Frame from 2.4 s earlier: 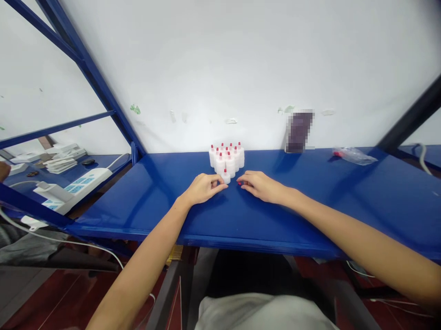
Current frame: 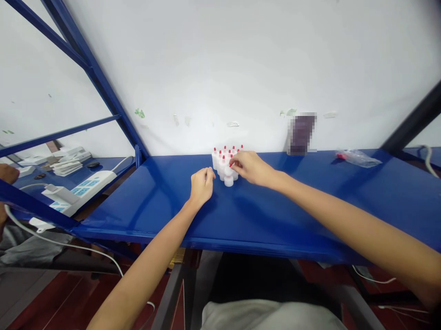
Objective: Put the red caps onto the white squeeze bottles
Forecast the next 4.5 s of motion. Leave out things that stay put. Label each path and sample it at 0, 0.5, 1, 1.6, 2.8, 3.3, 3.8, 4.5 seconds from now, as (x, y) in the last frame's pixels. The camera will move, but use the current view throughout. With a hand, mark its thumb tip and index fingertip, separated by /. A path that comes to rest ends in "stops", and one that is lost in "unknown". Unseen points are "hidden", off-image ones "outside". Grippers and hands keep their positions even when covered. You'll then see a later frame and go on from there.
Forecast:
white nozzle lid: hidden (219, 185) (224, 182) (218, 183) (219, 186) (229, 170) stops
small red cap: hidden hidden hidden (222, 176) hidden hidden (227, 161) (226, 162)
left hand: (211, 169)/(214, 180) (219, 175)/(223, 187) (230, 182)/(233, 181) (218, 175)/(218, 170) (223, 187)/(222, 177) (214, 172)/(216, 171) (217, 175)/(214, 186) (215, 176)/(214, 187)
right hand: (235, 167)/(231, 170) (229, 175)/(225, 174) (226, 188)/(220, 180) (222, 178)/(220, 171) (219, 190)/(215, 185) (230, 159)/(230, 158) (230, 161)/(230, 159) (240, 162)/(241, 168)

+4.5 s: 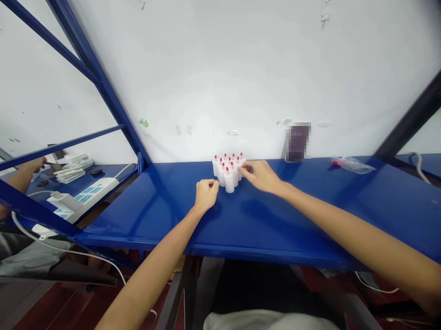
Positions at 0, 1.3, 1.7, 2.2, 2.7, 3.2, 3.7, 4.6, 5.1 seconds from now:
white nozzle lid: (228, 174) (231, 177) (249, 188) (245, 191) (242, 192) (248, 193) (255, 190) (282, 175) (285, 175)
small red cap: (227, 169) (229, 171) (255, 184) (252, 188) hidden hidden hidden (267, 185) (267, 185)
left hand: (216, 183)/(215, 193) (232, 180)/(228, 175) (252, 194)/(251, 188) (250, 197)/(250, 192) (244, 196)/(248, 189) (253, 199)/(243, 200) (253, 189)/(246, 198) (251, 187)/(245, 198) (248, 188)/(247, 194)
right hand: (240, 169)/(241, 175) (261, 183)/(267, 185) (257, 181)/(259, 188) (252, 191)/(254, 194) (258, 181)/(265, 191) (264, 186)/(269, 188) (256, 188)/(257, 194) (267, 172)/(278, 183) (253, 186)/(261, 197)

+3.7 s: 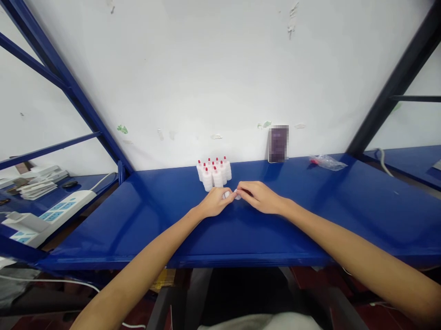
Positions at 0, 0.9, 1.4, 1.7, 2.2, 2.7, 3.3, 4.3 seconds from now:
white nozzle lid: (237, 194) (263, 177) stops
white nozzle lid: hidden (231, 195) (229, 196) (228, 196) (228, 197) (231, 198) (266, 174) (264, 174)
small red cap: hidden (237, 194) (235, 192) (243, 189) (254, 186) stops
left hand: (237, 193)/(232, 202) (234, 191)/(230, 203) (233, 192)/(232, 199) (231, 195)/(232, 199) (232, 196)/(232, 201) (232, 191)/(232, 201) (229, 188)/(228, 204) (234, 190)/(231, 198)
right hand: (240, 192)/(241, 198) (250, 175)/(261, 186) (236, 191)/(245, 200) (251, 180)/(255, 186) (257, 188)/(251, 187) (237, 196)/(238, 199) (268, 168)/(270, 171) (235, 190)/(243, 200)

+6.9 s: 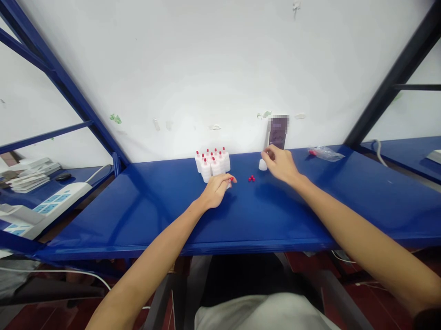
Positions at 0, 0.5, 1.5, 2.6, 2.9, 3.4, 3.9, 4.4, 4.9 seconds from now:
white nozzle lid: (228, 183) (228, 185) (227, 187) (231, 186) (232, 184) (264, 159) stops
small red cap: (232, 181) (232, 186) (256, 175) hidden hidden (251, 178) hidden hidden hidden
small red cap: hidden hidden hidden hidden hidden (237, 182) (235, 181) (245, 179) (253, 178)
left hand: (228, 181)/(235, 187) (230, 183)/(230, 198) (231, 180)/(226, 197) (232, 178)/(232, 192) (230, 178)/(236, 180) (236, 182)/(240, 185) (237, 188)/(238, 187) (233, 187)/(238, 186) (237, 186)/(237, 181)
right hand: (262, 155)/(261, 157) (231, 189)/(236, 195) (261, 177)/(255, 177) (243, 175)/(242, 177) (239, 178)/(238, 182) (268, 151)/(268, 154) (233, 185)/(237, 184) (237, 180)/(245, 188) (259, 178)/(259, 178)

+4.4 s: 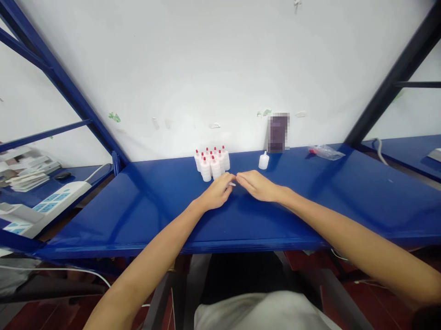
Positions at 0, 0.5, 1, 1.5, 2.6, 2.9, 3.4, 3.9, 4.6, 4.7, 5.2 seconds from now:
white nozzle lid: (230, 184) (230, 181) (232, 183) (238, 179) (264, 157) stops
white squeeze bottle: (216, 169) (216, 169) (216, 169) (216, 169) (223, 172) (227, 178) (226, 183) stops
white nozzle lid: hidden hidden hidden hidden (225, 168) (231, 175) (230, 181) (230, 179) (233, 184) (232, 183) (238, 180)
small red cap: hidden (213, 157) (213, 157) (213, 157) (226, 164) (235, 171) (237, 175) (245, 176) (254, 177) stops
left hand: (232, 186)/(238, 185) (237, 185)/(236, 180) (242, 188)/(238, 183) (239, 185)/(234, 184) (227, 174)/(223, 169) (233, 179)/(233, 175) (234, 183)/(238, 180) (232, 184)/(234, 178) (236, 188)/(236, 188) (236, 186)/(234, 188) (239, 185)/(238, 180)
right hand: (237, 178)/(244, 187) (258, 177)/(259, 177) (253, 179)/(254, 179) (242, 171)/(245, 178) (264, 158)/(265, 161) (257, 163)/(260, 166) (236, 179)/(239, 182) (253, 174)/(255, 175) (259, 178)/(253, 177) (261, 176)/(257, 176) (243, 174)/(245, 180)

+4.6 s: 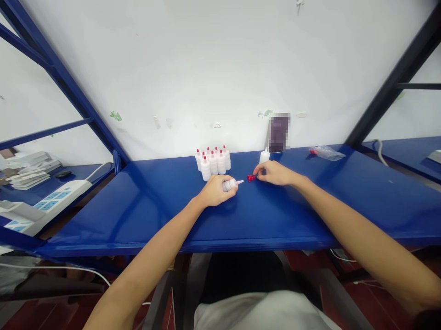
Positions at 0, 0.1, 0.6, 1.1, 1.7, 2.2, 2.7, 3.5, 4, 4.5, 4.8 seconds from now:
white nozzle lid: (265, 155) (265, 155) (265, 155) (265, 155) (256, 156) stops
white nozzle lid: (234, 183) (233, 182) (238, 179) (271, 165) (266, 163) stops
small red cap: hidden hidden hidden (236, 179) (235, 176) (236, 179) (235, 179) (237, 178) (247, 178) (255, 179) (255, 179)
left hand: (237, 187)/(236, 188) (236, 186)/(235, 188) (240, 185)/(239, 179) (238, 182)/(235, 184) (237, 181)/(233, 180) (237, 182)/(234, 183) (236, 181)/(234, 183) (238, 184)/(235, 185) (234, 182)/(233, 181) stops
right hand: (260, 177)/(254, 177) (261, 176)/(258, 176) (244, 173)/(245, 180) (273, 162)/(275, 165) (260, 161)/(259, 164) (266, 161)/(264, 163) (267, 162)/(264, 164) (237, 177)/(244, 187) (259, 173)/(263, 177) (261, 171)/(264, 175) (265, 166)/(269, 170)

